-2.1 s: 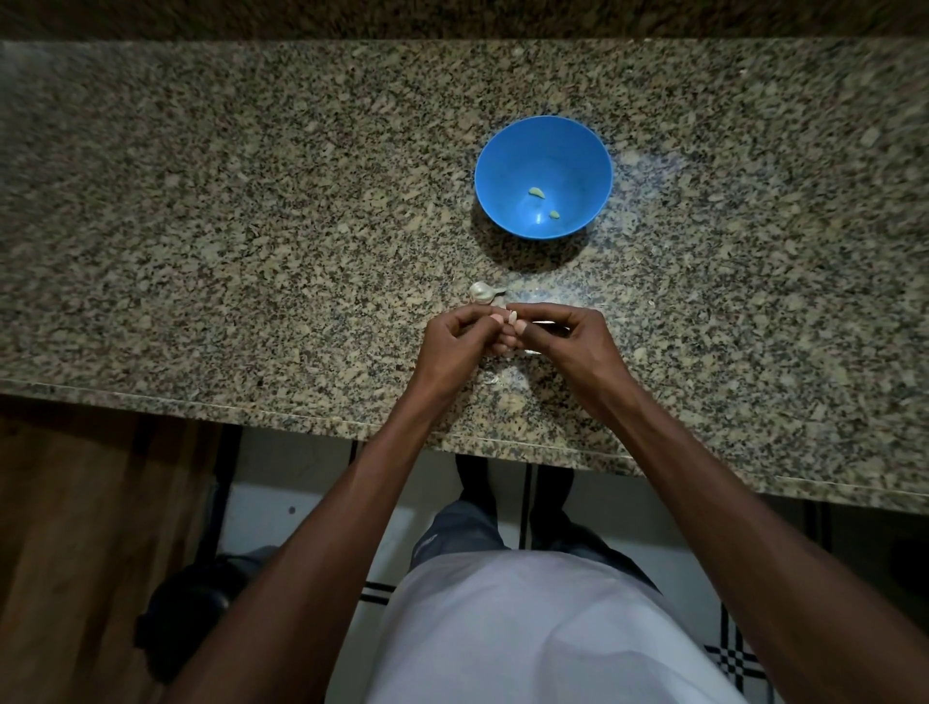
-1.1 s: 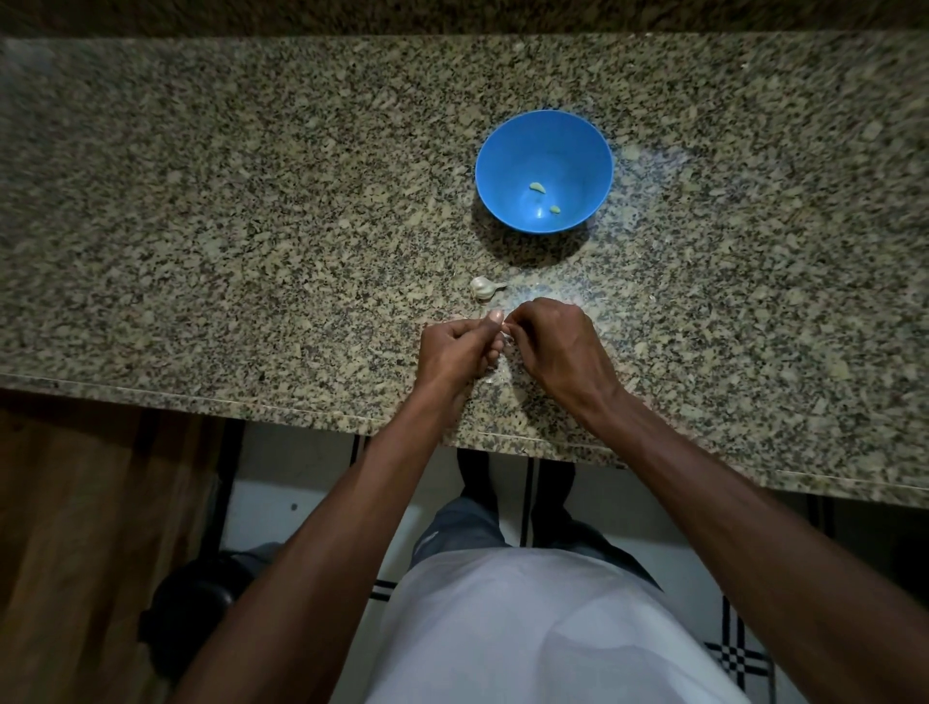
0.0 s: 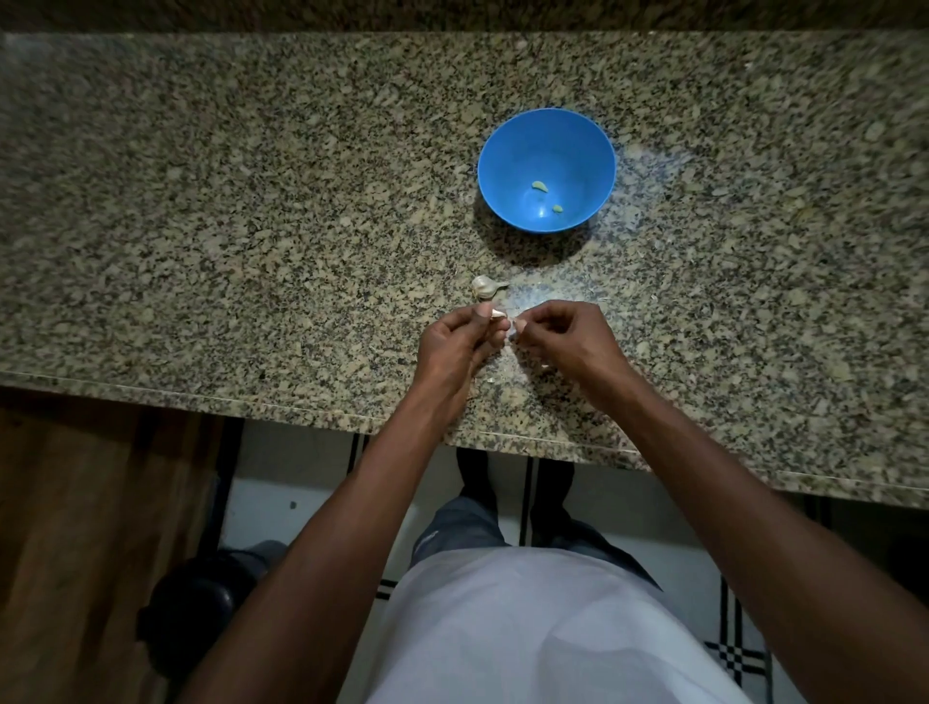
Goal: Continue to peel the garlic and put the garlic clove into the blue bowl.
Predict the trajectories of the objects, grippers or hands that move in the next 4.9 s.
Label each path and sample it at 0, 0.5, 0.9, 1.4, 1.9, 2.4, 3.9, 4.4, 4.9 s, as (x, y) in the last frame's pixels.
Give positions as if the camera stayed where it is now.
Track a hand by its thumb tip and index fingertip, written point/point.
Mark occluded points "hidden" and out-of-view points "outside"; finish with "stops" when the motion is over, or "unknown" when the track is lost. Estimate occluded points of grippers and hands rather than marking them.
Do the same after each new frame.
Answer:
left hand: (490, 311)/(496, 313) (492, 316)/(493, 313) (498, 308)/(495, 312) (493, 297)/(496, 316) (503, 307)/(516, 328) (501, 321)/(502, 320) (505, 317)/(501, 315) (497, 313)/(499, 317) (490, 324)/(493, 327)
right hand: (521, 324)/(520, 327) (524, 298)/(511, 323) (505, 312)/(510, 317) (503, 306)/(507, 312) (515, 313)/(517, 316) (509, 321)/(511, 335) (508, 321)/(507, 312) (514, 319)/(521, 300) (525, 318)/(535, 298)

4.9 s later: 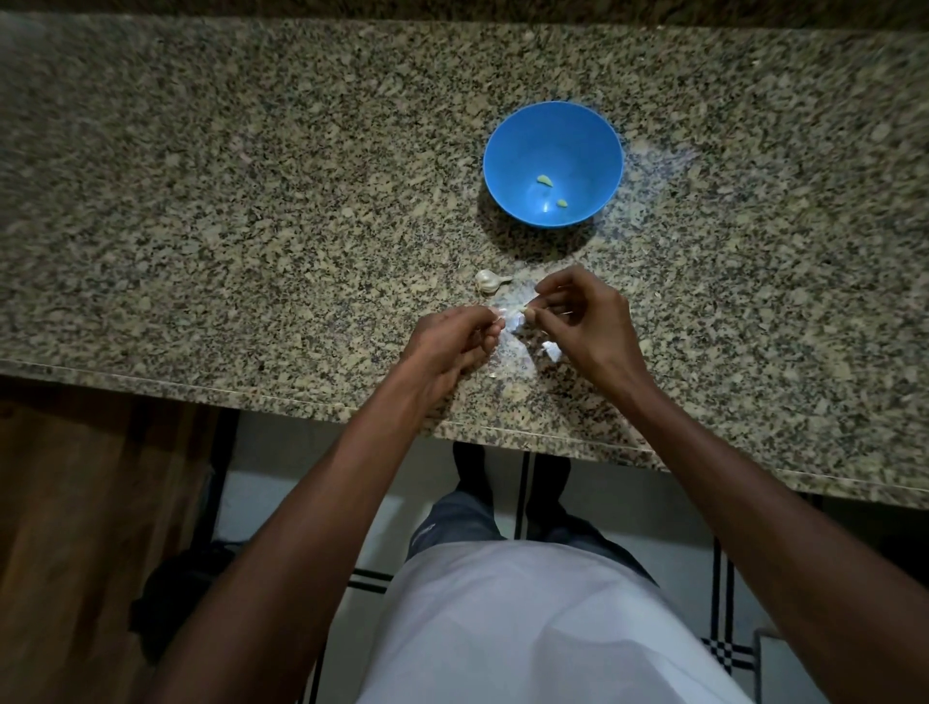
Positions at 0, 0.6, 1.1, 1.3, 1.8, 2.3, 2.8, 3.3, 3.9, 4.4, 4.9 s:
small garlic clove: (499, 315) (522, 306) (523, 311) (522, 310) (519, 305) (518, 311) (521, 310) (574, 295) hidden hidden hidden
papery garlic skins: hidden hidden hidden hidden hidden hidden (537, 337) (537, 337) (537, 337) (530, 351) (506, 379)
left hand: (493, 319)/(497, 322) (518, 309)/(512, 308) (516, 316)/(516, 314) (516, 314)/(518, 314) (511, 304)/(516, 308) (513, 319)/(516, 308) (511, 314)/(512, 308) (491, 308)/(502, 299) (455, 331)/(465, 297) (474, 334)/(497, 303) (468, 374)/(482, 327)
right hand: (530, 313)/(540, 293) (526, 312)/(526, 308) (526, 327)/(526, 315) (528, 319)/(525, 310) (521, 308)/(521, 299) (523, 307)/(524, 306) (526, 316)/(526, 321) (578, 299)/(578, 292) (574, 330)/(566, 334) (527, 334)/(520, 319) (529, 369)/(513, 364)

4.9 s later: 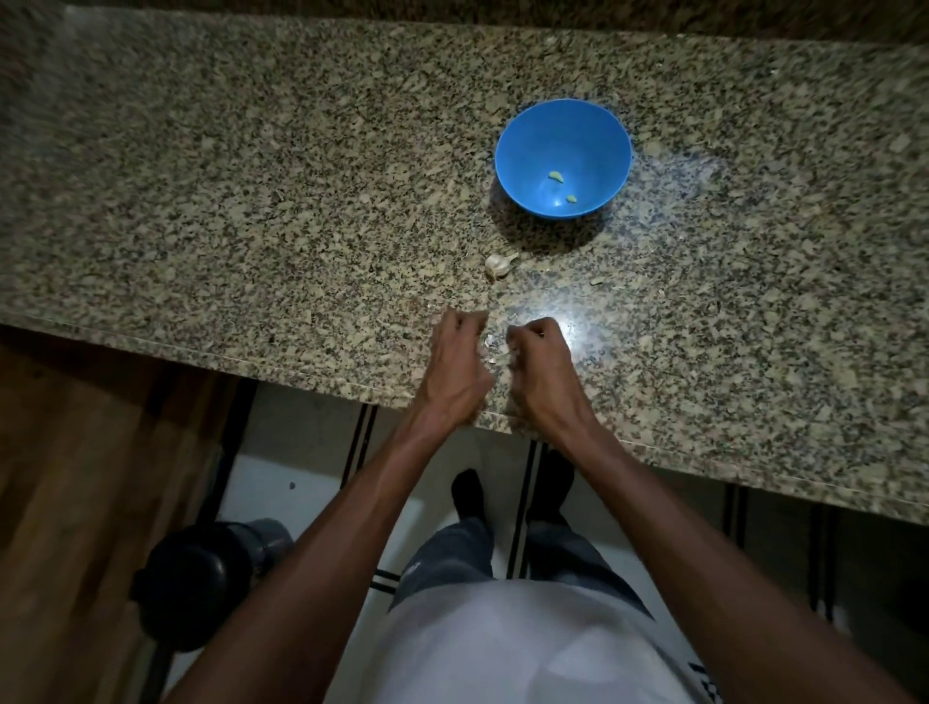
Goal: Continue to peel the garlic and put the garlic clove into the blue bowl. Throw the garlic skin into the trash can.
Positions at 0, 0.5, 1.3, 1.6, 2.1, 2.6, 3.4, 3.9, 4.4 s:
papery garlic skins: (495, 347) (471, 357) (468, 354) (452, 345) (33, 535) outside outside (120, 639) hidden
left hand: (468, 357)/(484, 313) (457, 351)/(483, 316) (481, 345)/(487, 347) (466, 336)/(469, 335) (171, 474)/(164, 470) outside (94, 674)/(88, 677) (183, 603)/(202, 622) (144, 618)/(157, 605)
right hand: (527, 354)/(511, 349) (519, 334)/(515, 317) (505, 354)/(500, 362) (489, 335)/(482, 347) (159, 466)/(162, 471) outside (83, 654)/(89, 656) (186, 596)/(177, 599) (138, 569)/(152, 562)

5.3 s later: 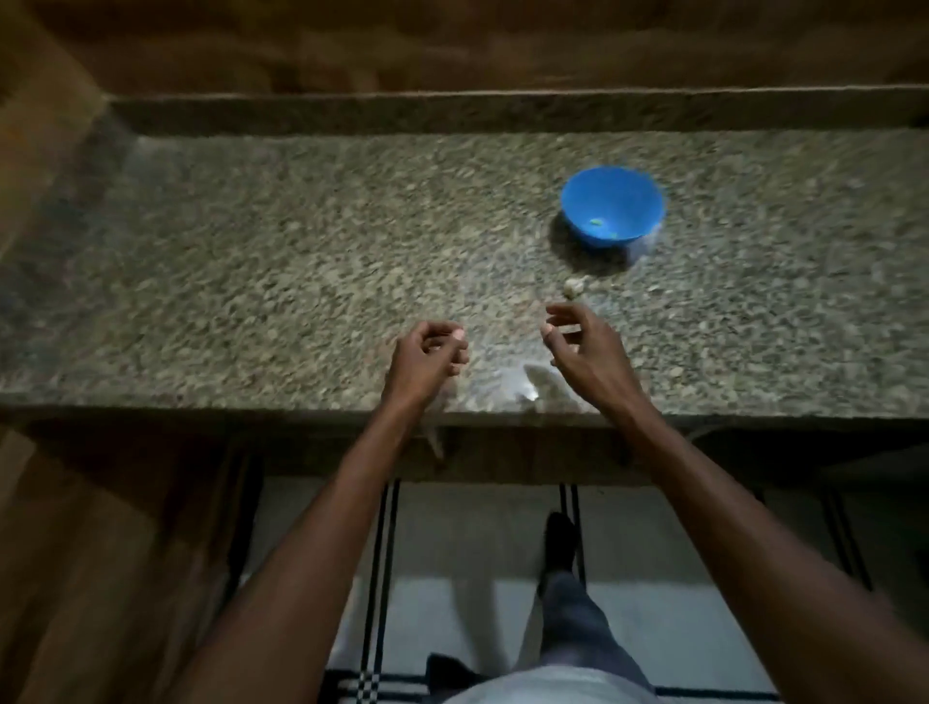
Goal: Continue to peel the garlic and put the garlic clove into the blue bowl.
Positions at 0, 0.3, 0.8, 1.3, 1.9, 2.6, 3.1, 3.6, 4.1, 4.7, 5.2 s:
small garlic clove: hidden hidden hidden (622, 229) (589, 229) stops
white garlic bulb: (573, 287) (573, 287) (573, 287) (570, 287) (596, 279) (602, 279) (596, 287) (593, 292) (589, 294) stops
garlic clove with papery skin: hidden hidden hidden hidden hidden hidden hidden hidden (590, 296) (585, 293) (621, 297)
left hand: (457, 336)/(458, 336) (533, 307)/(530, 295) (544, 293)/(539, 279) (582, 293)/(576, 279) (588, 285)/(586, 280) (607, 273)/(599, 274) (601, 279)/(592, 278) (605, 284)/(590, 287) (583, 292)/(581, 294) (584, 297)/(582, 290) (624, 299)/(613, 301)
right hand: (545, 320)/(547, 307) (640, 305)/(635, 296) (663, 295)/(654, 293) (633, 211)/(630, 208) (609, 272)/(600, 268) (617, 279)/(607, 272) (614, 287)/(604, 282) (602, 286)/(599, 279) (601, 290)/(599, 283) (603, 269)/(595, 267) (624, 296)/(620, 297)

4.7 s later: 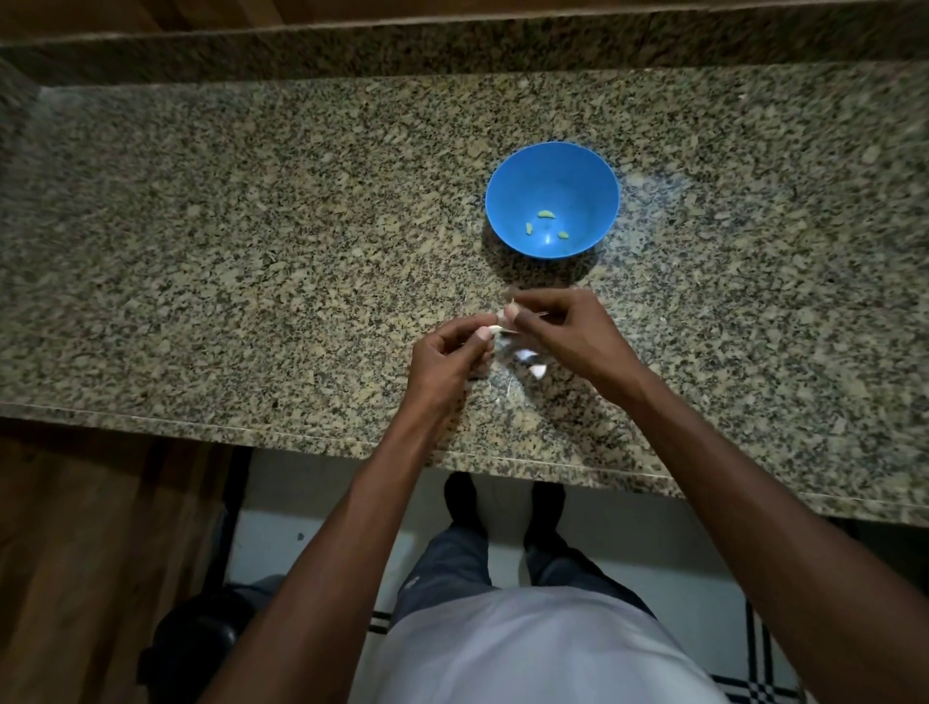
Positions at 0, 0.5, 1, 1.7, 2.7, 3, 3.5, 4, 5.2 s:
garlic clove with papery skin: (492, 331) (535, 342) hidden hidden (522, 344) (517, 344) (518, 341) (516, 340) (522, 330)
left hand: (489, 338)/(491, 325) (536, 345)/(528, 342) (469, 350)/(472, 344) (475, 347)/(480, 346) (504, 349)/(520, 354) (493, 351)/(511, 351) (515, 343)/(508, 336) (515, 347)/(509, 335) (515, 331)/(513, 328)
right hand: (509, 308)/(510, 297) (533, 344)/(535, 339) (542, 351)/(539, 359) (537, 351)/(535, 356) (520, 346)/(528, 345) (528, 347)/(528, 359) (537, 340)/(525, 344) (543, 332)/(541, 328) (524, 337)/(522, 328)

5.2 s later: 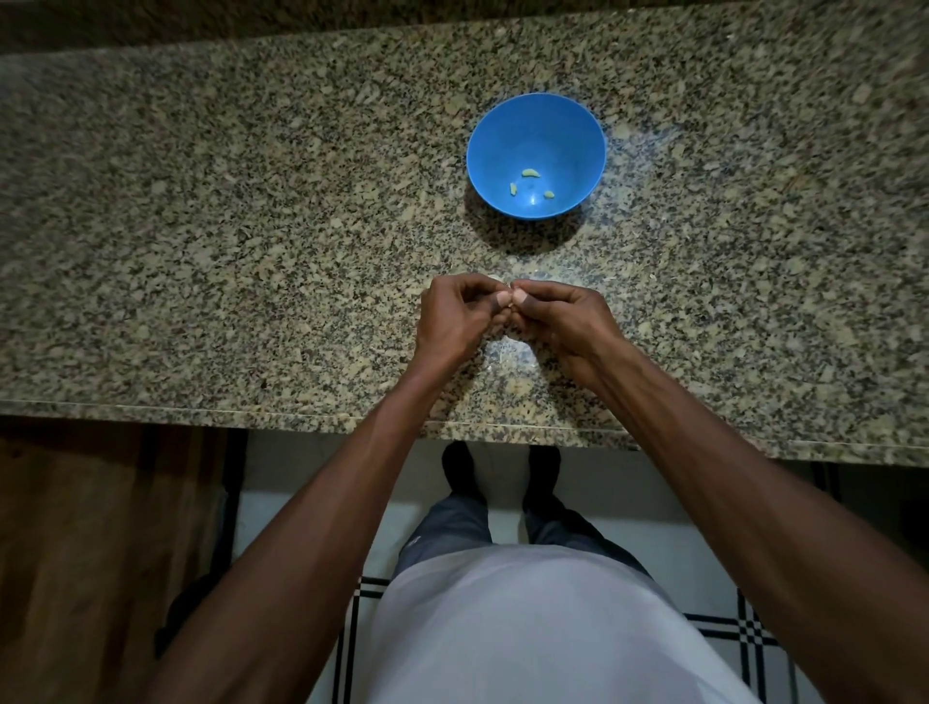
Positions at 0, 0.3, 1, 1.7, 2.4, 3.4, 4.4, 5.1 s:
garlic clove with papery skin: (511, 295) (509, 303) (502, 312) (513, 312) (513, 315) (514, 319) (511, 314) (504, 312)
left hand: (504, 297)/(502, 293) (498, 304)/(498, 301) (486, 312)/(488, 307) (504, 307)/(506, 307) (505, 316)/(503, 309) (509, 322)/(509, 324) (496, 313)/(504, 303) (496, 329)/(508, 323)
right hand: (513, 302)/(511, 292) (512, 304)/(511, 299) (519, 321)/(514, 313) (516, 311)/(519, 311) (521, 320)/(518, 318) (525, 327)/(512, 322) (518, 319)/(511, 322) (516, 309)/(512, 304)

